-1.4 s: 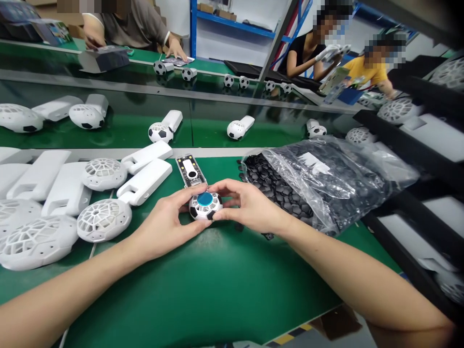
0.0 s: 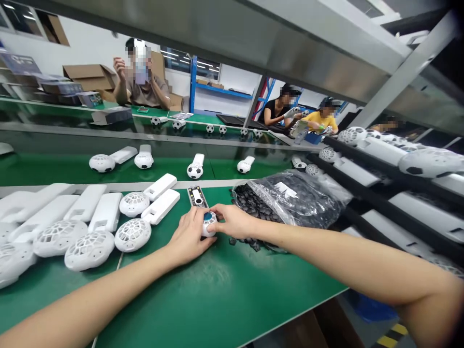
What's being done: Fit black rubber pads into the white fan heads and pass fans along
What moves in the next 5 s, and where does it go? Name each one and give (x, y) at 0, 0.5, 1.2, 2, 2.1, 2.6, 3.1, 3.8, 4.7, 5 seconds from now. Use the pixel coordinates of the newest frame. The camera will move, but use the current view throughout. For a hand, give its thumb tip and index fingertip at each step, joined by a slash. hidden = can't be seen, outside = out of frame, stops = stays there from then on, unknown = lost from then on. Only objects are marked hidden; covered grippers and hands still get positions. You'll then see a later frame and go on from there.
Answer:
soccer fan with blue centre and open handle: (205, 215) (206, 216) (209, 213) (208, 220) (207, 221) (205, 199) (179, 204) (237, 294) (238, 291) (238, 289)
white handheld fan: (246, 164) (246, 164) (246, 164) (246, 164) (276, 155) (257, 146) (232, 175) (198, 214) stops
left hand: (213, 236)/(212, 214) (213, 238)/(214, 213) (220, 233)/(214, 211) (205, 243)/(216, 212) (199, 244)/(212, 213) (207, 221)/(215, 187) (184, 230)/(191, 184) (244, 329)/(256, 297) (252, 326)/(252, 304) (246, 323)/(254, 300)
right hand: (207, 230)/(206, 216) (207, 230)/(207, 217) (207, 232)/(209, 225) (255, 159)/(256, 157) (261, 158)/(263, 157) (249, 161)/(252, 152) (196, 225)/(192, 200) (248, 345)/(240, 300) (240, 344)/(238, 294) (244, 339)/(240, 290)

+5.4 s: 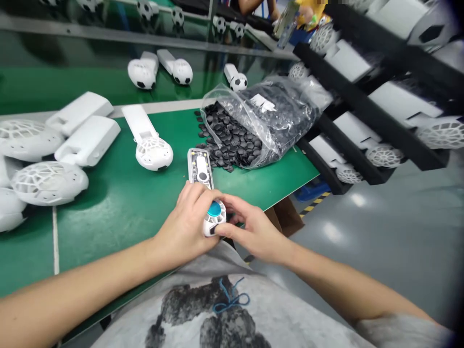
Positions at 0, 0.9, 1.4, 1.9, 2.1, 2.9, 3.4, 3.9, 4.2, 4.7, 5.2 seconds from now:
soccer fan with blue centre and open handle: (208, 198) (289, 193) (289, 152) (315, 141) (353, 65) (217, 57) (220, 43) (259, 56) stops
white handheld fan: (178, 69) (178, 69) (178, 69) (178, 69) (178, 69) (201, 68) (147, 132) (146, 139) stops
white handheld fan: hidden hidden hidden hidden hidden hidden hidden (204, 187) (178, 180) (185, 192) (180, 181)
black rubber pad: hidden hidden hidden hidden hidden hidden hidden hidden hidden (199, 153) (198, 195)
left hand: (217, 222)/(225, 200) (169, 210)/(125, 142) unknown
right hand: (216, 227)/(211, 199) (247, 198)/(259, 172) (293, 131)/(290, 127) (354, 86)/(336, 96) outside/(372, 9) (217, 64)/(223, 54) (215, 29)/(217, 28) (212, 144)/(198, 134) (198, 148)/(198, 149) (200, 155)/(199, 154) (205, 196)/(198, 195)

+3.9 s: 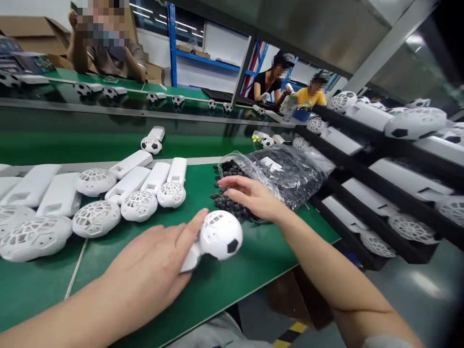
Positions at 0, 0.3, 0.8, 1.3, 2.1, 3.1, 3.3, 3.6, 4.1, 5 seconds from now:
white handheld fan: (214, 239) (191, 227) (195, 241) (193, 229) (196, 231) (196, 235) (197, 239) (195, 245) (191, 251) (191, 250)
black rubber pad: hidden hidden (213, 205) (208, 246) (202, 246) (201, 247) (203, 252) (197, 260) (185, 265) (182, 269)
black rubber pad: hidden hidden hidden hidden hidden hidden hidden (223, 210) (220, 256) (206, 263)
left hand: (187, 256)/(205, 211) (185, 247)/(185, 210) (181, 253)/(195, 216) (185, 246)/(198, 209) (199, 246)/(201, 213) (190, 244)/(203, 216) (191, 246)/(206, 219) (183, 252)/(207, 224) (171, 255)/(206, 232) (204, 266)/(202, 231)
right hand: (225, 201)/(215, 191) (212, 198)/(212, 198) (214, 207)/(213, 206) (214, 248)/(208, 247) (208, 246)/(206, 248) (218, 208)/(217, 206) (222, 210)/(220, 209) (225, 213)/(225, 213) (225, 259)/(218, 257) (206, 263)/(213, 256)

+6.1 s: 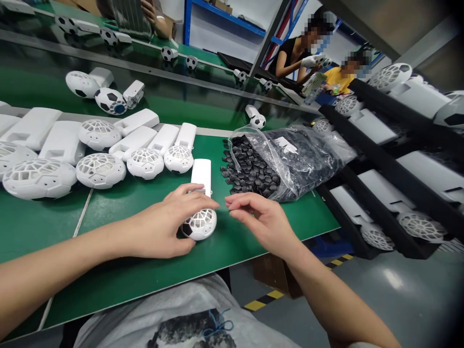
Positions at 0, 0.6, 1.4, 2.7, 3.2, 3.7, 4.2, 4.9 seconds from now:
white handheld fan: (201, 213) (201, 212) (202, 211) (181, 207) (179, 204) (180, 207) stops
black rubber pad: (228, 205) (225, 220) (210, 229) (163, 225) (165, 222) (166, 223) (166, 224) (164, 227)
black rubber pad: hidden hidden hidden (226, 176) (184, 213) stops
left hand: (187, 236)/(219, 211) (194, 236)/(218, 209) (208, 233)/(219, 209) (164, 228)/(189, 200) (175, 227)/(186, 200) (180, 221)/(188, 203) (180, 219)/(187, 201) (181, 216)/(186, 203)
right hand: (231, 210)/(229, 210) (232, 225)/(224, 223) (212, 229)/(215, 231) (231, 177)/(225, 175) (188, 211)/(184, 215) (183, 217)/(184, 213) (184, 216)/(190, 210) (182, 214)/(190, 210)

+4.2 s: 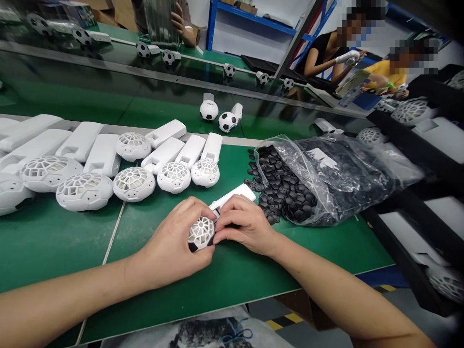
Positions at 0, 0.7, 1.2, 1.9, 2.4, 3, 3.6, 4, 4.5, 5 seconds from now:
white handheld fan: (207, 228) (205, 228) (170, 139) (192, 115) (203, 104) stops
white handheld fan: (209, 108) (209, 108) (209, 108) (243, 112) (262, 175) (174, 271) (205, 211) stops
black rubber pad: (211, 241) (211, 240) (172, 153) hidden hidden hidden hidden hidden hidden hidden
black rubber pad: hidden hidden hidden hidden hidden hidden (242, 205) (224, 227) (213, 232) (212, 232)
left hand: (206, 241)/(215, 222) (208, 237)/(214, 224) (178, 130)/(175, 109) (246, 118)/(248, 107) (254, 202)/(287, 187) (165, 310)/(198, 273) (218, 231)/(206, 202) (210, 230)/(209, 190) (217, 231)/(214, 193) (217, 230)/(216, 198)
right hand: (213, 242)/(217, 232) (210, 239)/(217, 232) (269, 171)/(268, 172) (258, 183)/(256, 184) (263, 179)/(256, 177) (223, 188)/(222, 189) (246, 206)/(240, 206) (233, 230)/(221, 231) (217, 231)/(217, 233) (216, 230)/(230, 217)

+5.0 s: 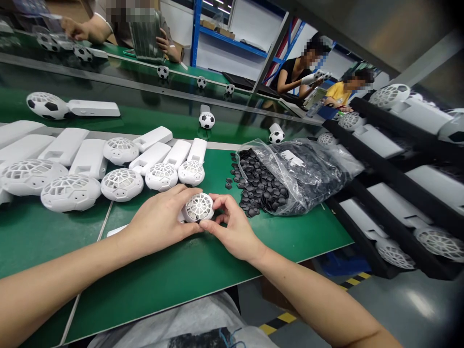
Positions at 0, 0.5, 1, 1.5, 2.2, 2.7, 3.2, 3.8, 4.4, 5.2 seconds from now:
white handheld fan: (194, 209) (196, 215) (227, 253) (214, 217) (221, 215) (220, 215) (221, 219) (218, 204) (212, 193) (211, 194)
black rubber pad: (199, 223) (201, 228) (226, 269) hidden hidden hidden (210, 219) hidden hidden hidden
black rubber pad: hidden hidden hidden (239, 187) (223, 239) (219, 232) (219, 235) (210, 216) (199, 198) (201, 201)
black rubber pad: hidden hidden hidden hidden hidden hidden hidden (234, 173) (221, 204) (215, 205)
left hand: (204, 221)/(203, 195) (202, 225)/(205, 196) (215, 252)/(255, 242) (196, 231)/(230, 209) (232, 251)/(236, 204) (223, 239)/(236, 209) (224, 242)/(234, 210) (219, 226)/(230, 200) (209, 209)/(224, 181) (217, 206)/(222, 186)
right hand: (203, 221)/(215, 210) (221, 197)/(221, 193) (229, 189)/(226, 188) (242, 189)/(236, 184) (227, 237)/(227, 238) (225, 234)/(233, 222) (233, 217)/(232, 210) (238, 176)/(230, 175) (224, 204)/(221, 207) (226, 185)/(226, 183)

